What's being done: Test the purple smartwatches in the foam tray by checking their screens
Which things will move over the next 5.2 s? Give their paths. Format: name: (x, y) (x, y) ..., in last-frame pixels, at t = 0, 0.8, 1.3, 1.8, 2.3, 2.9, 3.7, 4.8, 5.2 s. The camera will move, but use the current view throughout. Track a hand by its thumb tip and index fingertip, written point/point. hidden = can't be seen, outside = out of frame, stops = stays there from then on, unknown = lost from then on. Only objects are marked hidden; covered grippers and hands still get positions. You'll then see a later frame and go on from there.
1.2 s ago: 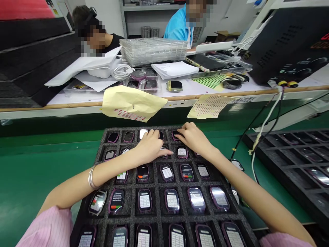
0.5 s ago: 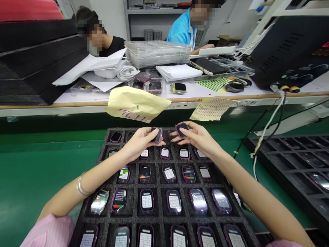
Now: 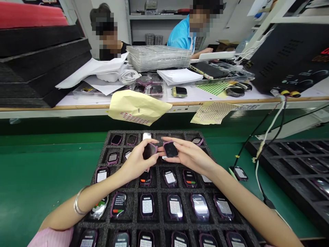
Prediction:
purple smartwatch: (150, 150) (151, 156) (148, 154) (148, 153) (146, 150) (149, 149) (151, 154) (152, 152) (161, 139)
purple smartwatch: (171, 149) (173, 155) (175, 154) (177, 153) (177, 152) (175, 152) (174, 154) (180, 137) (178, 140)
left hand: (159, 154)/(159, 143) (158, 159)/(159, 143) (154, 157)/(158, 144) (153, 156)/(156, 143) (152, 154)/(153, 140) (156, 154)/(155, 139) (153, 158)/(156, 144) (158, 155)/(157, 143) (166, 145)/(165, 135)
right hand: (174, 143)/(164, 138) (179, 155)/(169, 146) (180, 154)/(171, 145) (180, 153)/(173, 144) (180, 153)/(173, 143) (178, 152)/(171, 144) (174, 156)/(167, 143) (176, 142)/(175, 133) (176, 134)/(172, 133)

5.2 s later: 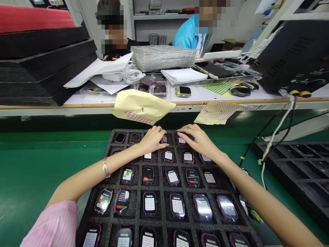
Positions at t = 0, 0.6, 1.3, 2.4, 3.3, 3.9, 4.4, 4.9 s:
purple smartwatch: (135, 139) (132, 136) (131, 142) (136, 152) (134, 151) (132, 149) (134, 147) (139, 151)
purple smartwatch: (149, 136) (147, 136) (153, 145) (150, 154) (155, 153) (158, 154) (154, 151) (158, 151)
left hand: (169, 144)/(168, 135) (140, 137)/(137, 137) (143, 143)/(143, 136) (145, 157)/(147, 142) (142, 156)/(145, 143) (140, 155)/(143, 141) (144, 155)/(143, 137) (141, 153)/(145, 143)
right hand: (179, 134)/(175, 133) (145, 138)/(147, 132) (153, 143)/(148, 138) (155, 155)/(145, 144) (159, 154)/(149, 144) (163, 156)/(151, 143) (158, 151)/(149, 141) (161, 151)/(152, 141)

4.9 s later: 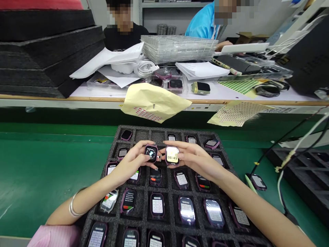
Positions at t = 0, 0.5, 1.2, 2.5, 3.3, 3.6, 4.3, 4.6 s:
purple smartwatch: (151, 153) (153, 156) (149, 155) (138, 154) (144, 160) stops
purple smartwatch: (172, 155) (174, 158) (167, 144) (157, 137) stops
purple smartwatch: (126, 134) (126, 134) (126, 134) (160, 152) (165, 162) (166, 164) (169, 165) (170, 164)
left hand: (151, 154)/(155, 143) (155, 158)/(159, 147) (152, 151)/(154, 146) (145, 157)/(146, 143) (153, 164)/(153, 149) (151, 166)/(154, 152) stops
right hand: (175, 154)/(163, 142) (173, 160)/(164, 145) (164, 152)/(159, 136) (153, 148)/(150, 143) (168, 162)/(155, 149) (169, 165)/(156, 150) (171, 166)/(159, 152) (171, 166)/(159, 152)

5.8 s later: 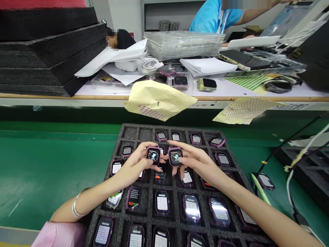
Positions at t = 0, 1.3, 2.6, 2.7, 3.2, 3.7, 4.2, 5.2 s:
purple smartwatch: (175, 156) (177, 158) (181, 162) (181, 162) (181, 163) (181, 162) (181, 163) (179, 160)
right hand: (178, 157)/(168, 139) (181, 159)/(169, 144) (188, 165)/(174, 149) (187, 165)/(174, 150) (187, 166)/(174, 150) (185, 165)/(174, 150) (188, 162)/(173, 151) (181, 162)/(171, 146)

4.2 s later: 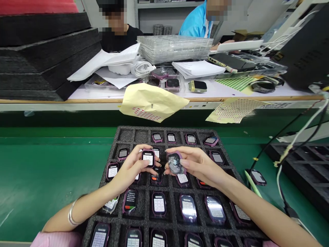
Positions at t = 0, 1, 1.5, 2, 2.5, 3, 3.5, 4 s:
left hand: (150, 159)/(152, 148) (149, 159)/(152, 148) (149, 162)/(152, 148) (154, 160)/(157, 155) (150, 166)/(154, 152) stops
right hand: (181, 162)/(167, 151) (175, 162)/(166, 147) (176, 163)/(166, 146) (174, 156)/(166, 150) (174, 157)/(167, 150) (177, 159)/(169, 148) (177, 165)/(168, 150) (179, 164)/(169, 150)

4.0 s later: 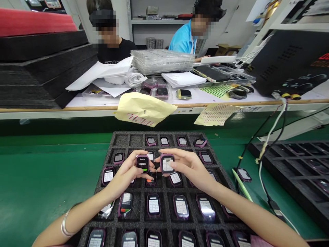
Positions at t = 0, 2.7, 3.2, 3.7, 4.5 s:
purple smartwatch: (142, 164) hidden hidden (123, 152) (153, 164)
purple smartwatch: (168, 163) hidden hidden (184, 159) (182, 165)

